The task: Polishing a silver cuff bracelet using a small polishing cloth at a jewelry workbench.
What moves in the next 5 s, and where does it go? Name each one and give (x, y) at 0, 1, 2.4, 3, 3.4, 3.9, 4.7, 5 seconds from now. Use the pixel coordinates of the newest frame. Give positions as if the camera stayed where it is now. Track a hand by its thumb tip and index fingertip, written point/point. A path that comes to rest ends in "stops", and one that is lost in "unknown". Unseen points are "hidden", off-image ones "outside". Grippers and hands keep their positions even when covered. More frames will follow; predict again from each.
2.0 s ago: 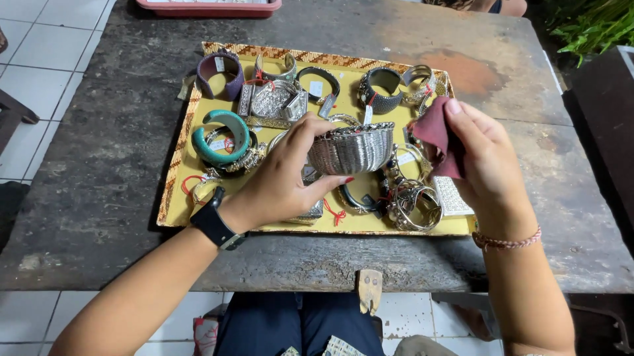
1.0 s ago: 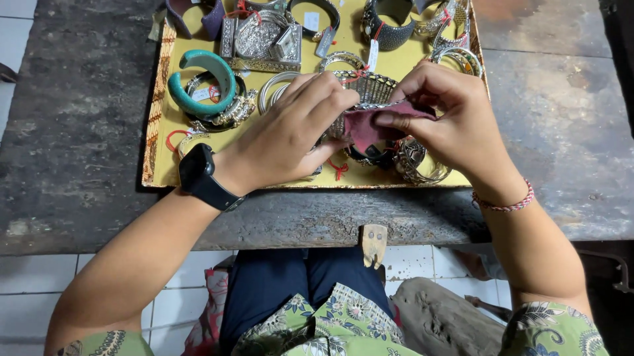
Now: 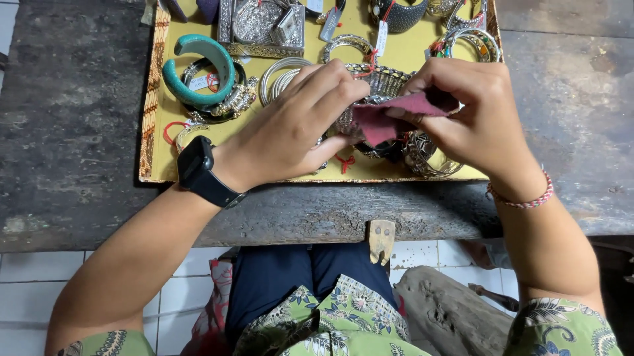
woven silver bowl: (369, 99) (372, 101) (378, 99) (372, 89) (368, 87) (365, 96) (377, 84) (383, 72)
maroon polishing cloth: (394, 115) (392, 121) (419, 112) (406, 109) (403, 110) (413, 100) (444, 83) (456, 71)
left hand: (346, 143)/(363, 97) (341, 141)/(365, 102) (352, 130)/(361, 92) (346, 128)/(365, 84) (355, 123)/(376, 78) (356, 133)/(369, 77) (358, 123)/(357, 44) (349, 110)/(352, 36)
right hand: (388, 105)/(415, 110) (383, 110)/(416, 113) (421, 91)/(417, 101) (428, 88)/(414, 89) (431, 100)/(408, 87) (414, 76)/(399, 84) (440, 69)/(430, 60) (455, 54)/(441, 72)

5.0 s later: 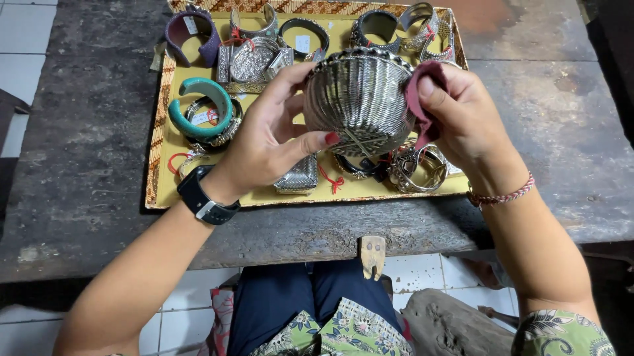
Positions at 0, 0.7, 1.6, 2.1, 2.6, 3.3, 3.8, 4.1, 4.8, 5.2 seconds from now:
woven silver bowl: (359, 103) (368, 102) (353, 128) (351, 129) (350, 123) (352, 124) (335, 96) (344, 105) (343, 101) (342, 110)
maroon polishing cloth: (423, 99) (435, 86) (404, 121) (402, 122) (412, 123) (428, 67) (375, 130) (361, 138) (370, 140) (384, 131)
left hand: (329, 136)/(329, 75) (339, 142)/(332, 82) (352, 166)/(336, 91) (351, 166)/(337, 92) (349, 163)/(329, 87) (352, 163)/(327, 96) (342, 136)/(304, 82) (344, 146)/(309, 87) (342, 140)/(308, 80) (345, 148)/(313, 82)
right hand: (419, 85)/(411, 100) (428, 82)/(425, 100) (399, 109)/(420, 127) (397, 112)/(417, 127) (407, 121)/(393, 110) (445, 53)/(431, 72) (375, 118)/(378, 52) (364, 136)/(379, 101) (374, 134)/(369, 90) (385, 117)/(380, 111)

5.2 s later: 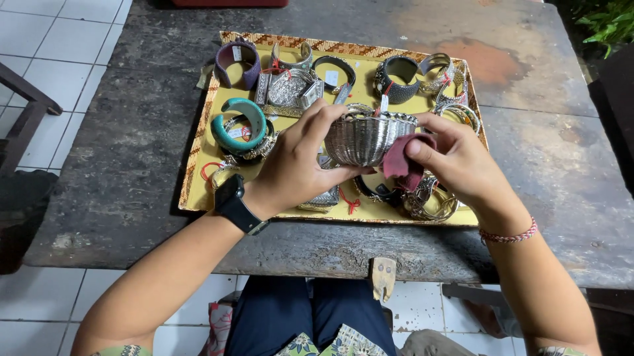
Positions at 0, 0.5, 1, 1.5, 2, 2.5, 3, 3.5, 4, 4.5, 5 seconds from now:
maroon polishing cloth: (404, 160) (392, 163) (374, 172) (373, 170) (384, 166) (379, 171) (401, 161) (406, 172) (413, 158) (418, 150) (412, 146)
left hand: (369, 172)/(347, 112) (358, 167)/(348, 107) (370, 178)/(358, 125) (353, 165)/(357, 119) (353, 164)/(360, 118) (350, 162)/(370, 129) (363, 162)/(344, 109) (346, 145)/(323, 96) (370, 157)/(356, 116) (364, 165)/(356, 102) (371, 171)/(348, 124)
right hand: (407, 148)/(401, 142) (394, 155)/(401, 154) (374, 170)/(379, 130) (377, 165)/(385, 125) (385, 159)/(383, 123) (378, 166)/(379, 124) (395, 158)/(390, 131) (399, 166)/(431, 164) (419, 140)/(411, 156) (424, 132)/(409, 162) (415, 130)/(388, 160)

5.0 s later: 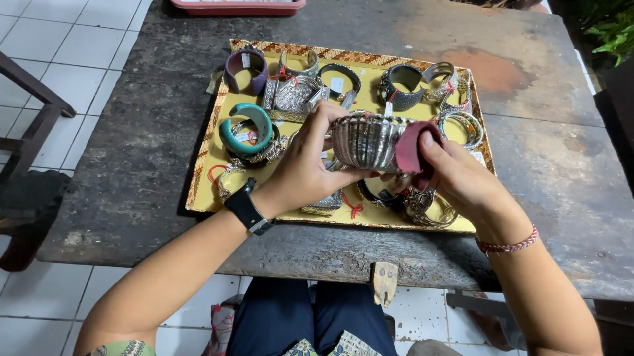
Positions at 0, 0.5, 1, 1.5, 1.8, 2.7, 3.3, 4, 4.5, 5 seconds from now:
woven silver bowl: (374, 143) (371, 149) (366, 136) (361, 141) (363, 141) (366, 135) (370, 136) (354, 123) (372, 134) (372, 160)
maroon polishing cloth: (415, 150) (410, 164) (403, 168) (402, 179) (405, 182) (430, 133) (426, 169) (421, 222) (401, 152) (415, 151)
left hand: (374, 172)/(352, 127) (376, 183)/(347, 127) (362, 184)/(345, 98) (354, 196)/(349, 95) (359, 203)/(337, 83) (328, 132)/(357, 115) (338, 131)/(366, 126) (315, 123)/(338, 100) (368, 178)/(365, 113) (355, 156)/(391, 146)
right hand: (418, 135)/(392, 164) (410, 147)/(399, 167) (398, 162)/(402, 125) (394, 169)/(402, 128) (387, 182)/(402, 118) (427, 124)/(421, 107) (376, 189)/(352, 157) (442, 220)/(421, 210) (409, 145)/(401, 139) (396, 143)/(424, 131)

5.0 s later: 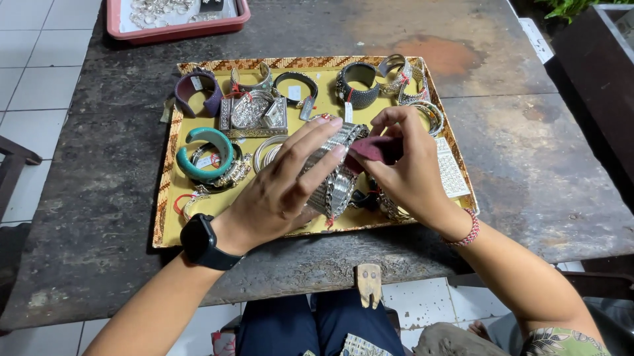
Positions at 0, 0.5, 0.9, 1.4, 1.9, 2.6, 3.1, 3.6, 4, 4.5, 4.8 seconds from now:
woven silver bowl: (332, 168) (340, 190) (342, 200) (338, 203) (338, 213) (343, 191) (338, 201) (338, 209) (337, 193) (342, 170) (346, 189)
maroon polishing cloth: (374, 151) (376, 162) (378, 172) (373, 175) (374, 175) (379, 171) (374, 171) (381, 178) (389, 167) (374, 164) (379, 158)
left hand: (314, 167)/(340, 155) (332, 238)/(341, 185) (341, 252)/(359, 163) (333, 253)/(343, 151) (318, 228)/(349, 163) (341, 249)/(343, 140) (336, 251)/(340, 157) (330, 234)/(339, 185) (294, 187)/(321, 163) (338, 227)/(326, 109) (339, 239)/(341, 137)
right hand: (355, 146)/(379, 130) (375, 151)/(379, 157) (364, 166)/(363, 161) (358, 171)/(365, 164) (364, 171)/(362, 167) (364, 171)/(381, 176) (358, 170)/(373, 162) (366, 171)/(364, 160) (375, 154)/(385, 165) (358, 144)/(382, 172) (368, 161)/(383, 167)

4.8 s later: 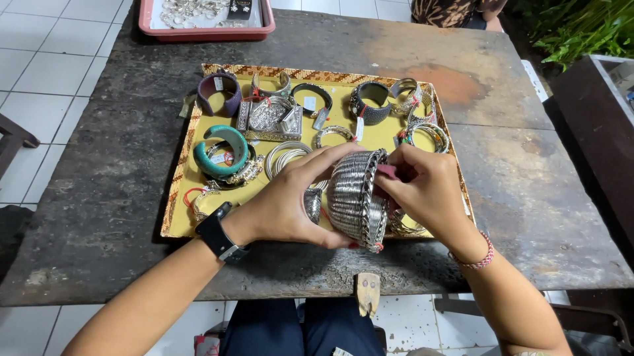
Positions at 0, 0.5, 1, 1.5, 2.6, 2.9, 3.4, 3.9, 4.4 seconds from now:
woven silver bowl: (359, 198) (351, 221) (352, 235) (354, 237) (338, 148) (328, 136) (351, 161) (357, 172) (319, 132)
maroon polishing cloth: (390, 172) (388, 189) hidden hidden (433, 128) (381, 187) (393, 174) (376, 193) (451, 108)
left hand: (350, 244)/(361, 148) (348, 231)/(341, 209) (350, 226)/(332, 221) (354, 228)/(332, 223) (350, 199)/(321, 108) (342, 179)/(309, 104) (362, 205)/(325, 109) (351, 208)/(344, 143) (328, 166)/(296, 102)
right hand: (379, 174)/(393, 181) (377, 188)/(360, 171) (386, 187)/(364, 180) (384, 191)/(368, 184) (427, 137)/(427, 137) (379, 179)/(377, 173) (395, 160)/(404, 149) (370, 182)/(385, 174) (453, 107)/(440, 111)

